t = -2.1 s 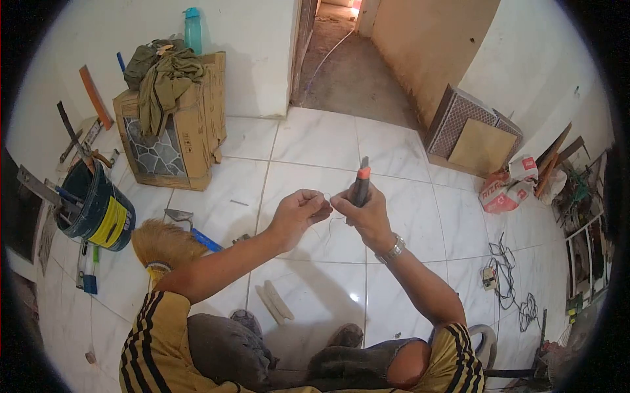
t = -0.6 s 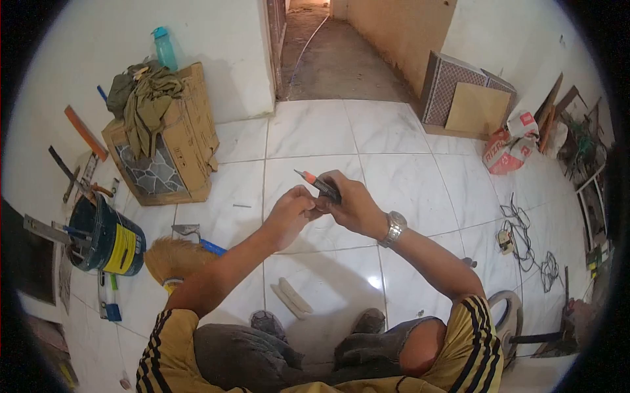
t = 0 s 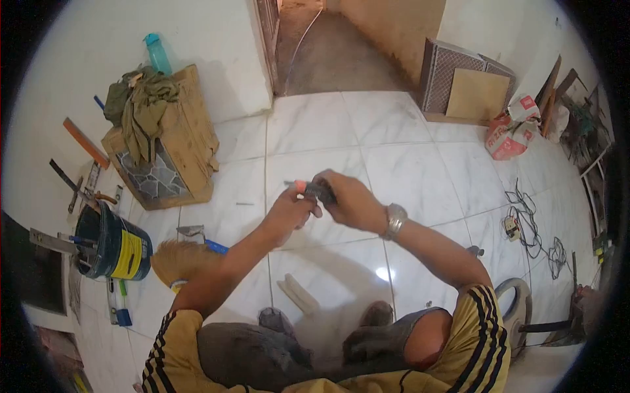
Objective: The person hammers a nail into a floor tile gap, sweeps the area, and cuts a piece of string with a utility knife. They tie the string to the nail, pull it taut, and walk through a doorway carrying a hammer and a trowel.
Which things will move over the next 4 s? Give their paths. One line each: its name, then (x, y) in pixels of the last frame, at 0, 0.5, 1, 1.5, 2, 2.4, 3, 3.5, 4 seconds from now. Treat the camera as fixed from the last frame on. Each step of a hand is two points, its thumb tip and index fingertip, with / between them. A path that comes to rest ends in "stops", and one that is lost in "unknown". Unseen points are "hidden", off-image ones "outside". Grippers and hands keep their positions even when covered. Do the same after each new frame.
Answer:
black and orange utility knife: (312, 190) (329, 172) (321, 180) (331, 179) (321, 187) (319, 184) (319, 180) (320, 180) (314, 180)
piece of thin white string: (318, 199) (321, 200) (318, 197) (300, 184) (306, 185) hidden hidden hidden hidden
left hand: (313, 202)/(315, 198) (316, 201)/(314, 200) (313, 203)/(312, 202) (295, 177)/(295, 179) (301, 179)/(302, 181) stops
right hand: (323, 199)/(320, 187) (328, 195)/(329, 184) (328, 193)/(327, 179) (338, 186)/(325, 170) (343, 202)/(317, 177) (340, 202)/(316, 174) (342, 198)/(315, 173) (340, 204)/(316, 175) (332, 204)/(312, 180)

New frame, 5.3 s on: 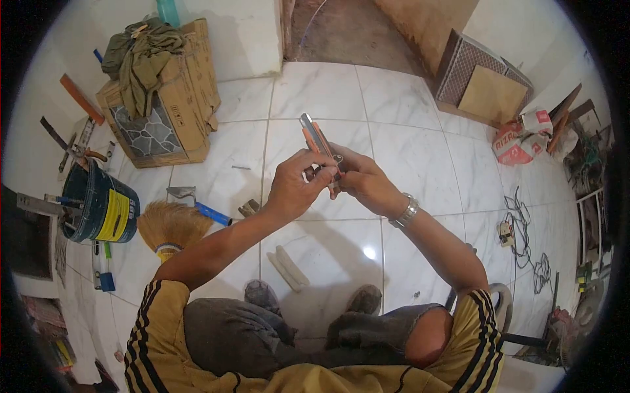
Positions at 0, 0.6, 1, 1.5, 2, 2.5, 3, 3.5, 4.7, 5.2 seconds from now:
black and orange utility knife: (320, 148) (308, 147) (307, 145) (319, 150) (340, 145) (337, 149) (337, 144) (343, 142) (336, 160) (340, 151)
piece of thin white string: hidden hidden hidden hidden (289, 133) (292, 135) (308, 147) (299, 154) (295, 135) (305, 149)
left hand: (332, 170)/(333, 164) (318, 159)/(317, 156) (316, 155)/(315, 155) (323, 162)/(324, 162) (284, 129)/(282, 130) (285, 128)/(288, 132) (306, 141)/(305, 143) (299, 145)/(299, 148) (290, 131)/(294, 136) (303, 143)/(304, 150)
right hand: (339, 179)/(319, 146) (330, 168)/(318, 152) (328, 166)/(317, 161) (328, 164)/(317, 164) (354, 160)/(346, 157) (347, 170)/(346, 143) (344, 167)/(348, 137) (356, 158)/(352, 131) (342, 179)/(350, 163) (346, 170)/(354, 147)

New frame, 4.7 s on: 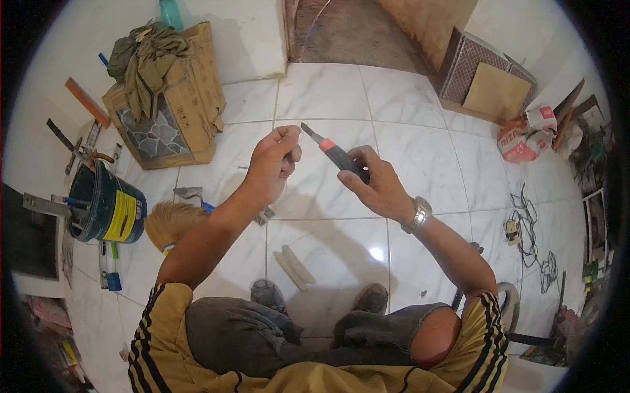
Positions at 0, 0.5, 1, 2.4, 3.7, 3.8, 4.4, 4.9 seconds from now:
black and orange utility knife: (339, 157) (342, 149) (431, 124) (461, 70) (299, 170) (280, 149) (115, 96) (119, 94)
piece of thin white string: (298, 134) (308, 147) (308, 151) hidden hidden hidden hidden hidden
left hand: (293, 130)/(297, 134) (305, 141)/(307, 148) (308, 146)/(309, 152) (319, 259)/(323, 261) (319, 192)/(327, 197) (299, 167)/(304, 173) (116, 93)/(121, 98) (115, 82)/(119, 83)
right hand: (344, 176)/(353, 160) (349, 167)/(357, 144) (418, 128)/(423, 132) (447, 70)/(444, 79) (307, 178)/(303, 184) (309, 175)/(306, 181) (361, 231)/(359, 232) (368, 232)/(372, 233)

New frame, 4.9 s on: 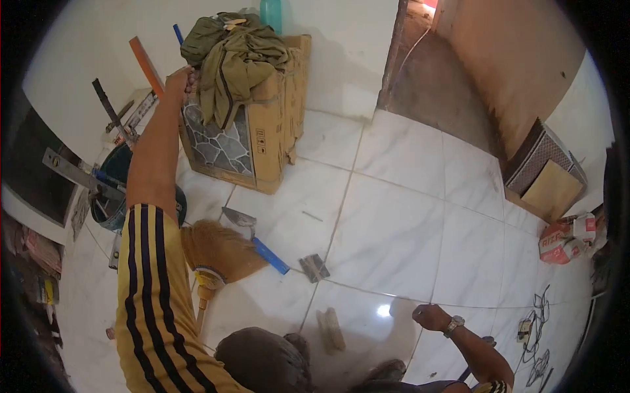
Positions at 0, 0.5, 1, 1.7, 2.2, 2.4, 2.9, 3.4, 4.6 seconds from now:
piece of thin white string: hidden hidden hidden (451, 295) (454, 294) (452, 292) (451, 284) (443, 282) (439, 276)
left hand: (188, 68)/(193, 71) (197, 66)/(201, 57) (442, 300)/(460, 264) (450, 295)/(451, 291) (455, 291)/(454, 293) (448, 293)/(444, 289) (444, 277)/(442, 282) (440, 283)/(436, 280) (435, 274)/(438, 276)
right hand: (413, 317)/(414, 316) (412, 312)/(415, 312) (449, 287)/(441, 282) (456, 299)/(448, 298) (449, 303)/(447, 301) (456, 305)/(455, 300) (460, 293)/(459, 289) (446, 287)/(444, 288) (446, 282)/(446, 279)

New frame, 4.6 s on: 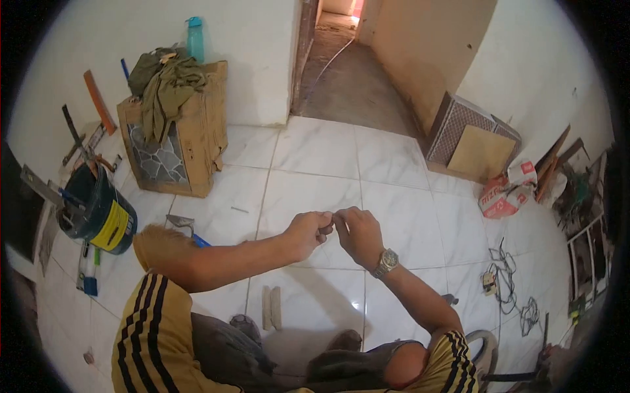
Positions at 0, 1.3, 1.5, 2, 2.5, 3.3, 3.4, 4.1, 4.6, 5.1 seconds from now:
piece of thin white string: (333, 217) (329, 244) (332, 238) (329, 241) (325, 237) (341, 227) (344, 228) (354, 268) (347, 263) (345, 252)
left hand: (329, 217)/(333, 219) (326, 240)/(323, 245) (326, 241)/(324, 241) (320, 244)/(318, 247) (322, 238)/(318, 243) (338, 229)/(335, 235) (341, 230)/(337, 236) (348, 272)/(344, 277) (339, 258)/(331, 258) (336, 242)/(328, 239)
right hand: (339, 220)/(339, 217) (335, 244)/(339, 239) (335, 243)/(339, 240) (339, 239)/(343, 235) (326, 244)/(327, 235) (345, 222)/(345, 228) (347, 223)/(346, 229) (362, 268)/(361, 270) (368, 269)/(369, 268) (367, 272)/(366, 268)

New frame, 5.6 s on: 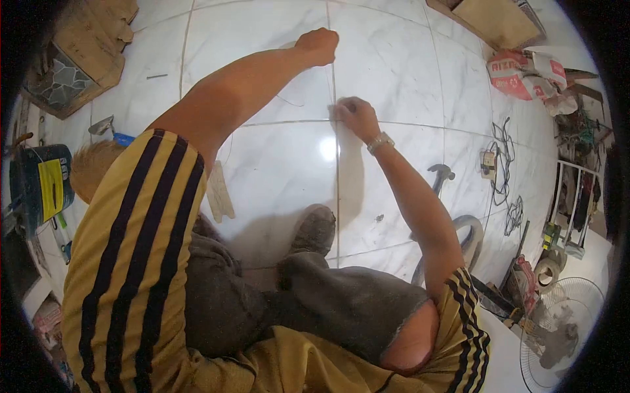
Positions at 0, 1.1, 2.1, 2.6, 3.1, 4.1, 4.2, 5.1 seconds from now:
piece of thin white string: (331, 79) (312, 97) (325, 94) (311, 102) (334, 117) stops
left hand: (325, 54)/(326, 49) (294, 68)/(288, 70) (329, 53)/(329, 60) (306, 80)/(303, 85) (326, 114)/(326, 114) (332, 122)/(331, 119) (331, 120)/(331, 118) (332, 119)/(323, 111)
right hand: (339, 107)/(341, 104) (339, 122)/(335, 120) (341, 108)/(344, 105) (332, 109)/(334, 107) (346, 117)/(343, 114) (339, 113)/(339, 116) (339, 115)/(339, 117) (339, 122)/(340, 119)

